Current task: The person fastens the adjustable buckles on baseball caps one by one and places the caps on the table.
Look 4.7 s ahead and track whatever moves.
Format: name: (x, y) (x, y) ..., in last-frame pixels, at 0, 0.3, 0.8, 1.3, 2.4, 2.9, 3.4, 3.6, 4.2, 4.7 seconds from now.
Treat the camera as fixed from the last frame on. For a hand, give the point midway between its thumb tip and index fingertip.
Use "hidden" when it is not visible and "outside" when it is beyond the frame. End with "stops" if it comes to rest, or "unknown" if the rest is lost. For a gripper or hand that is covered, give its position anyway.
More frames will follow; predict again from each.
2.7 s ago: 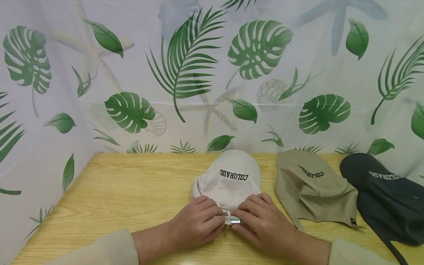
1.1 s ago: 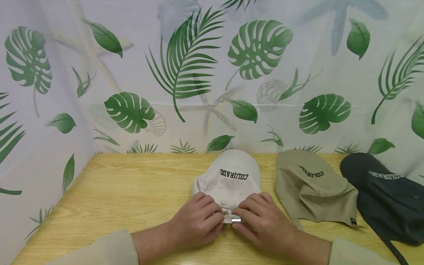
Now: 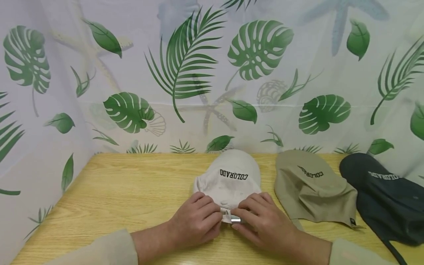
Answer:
left hand: (226, 210) (227, 211) (230, 213) (226, 212) (228, 211) (229, 212) (235, 217) (233, 216) stops

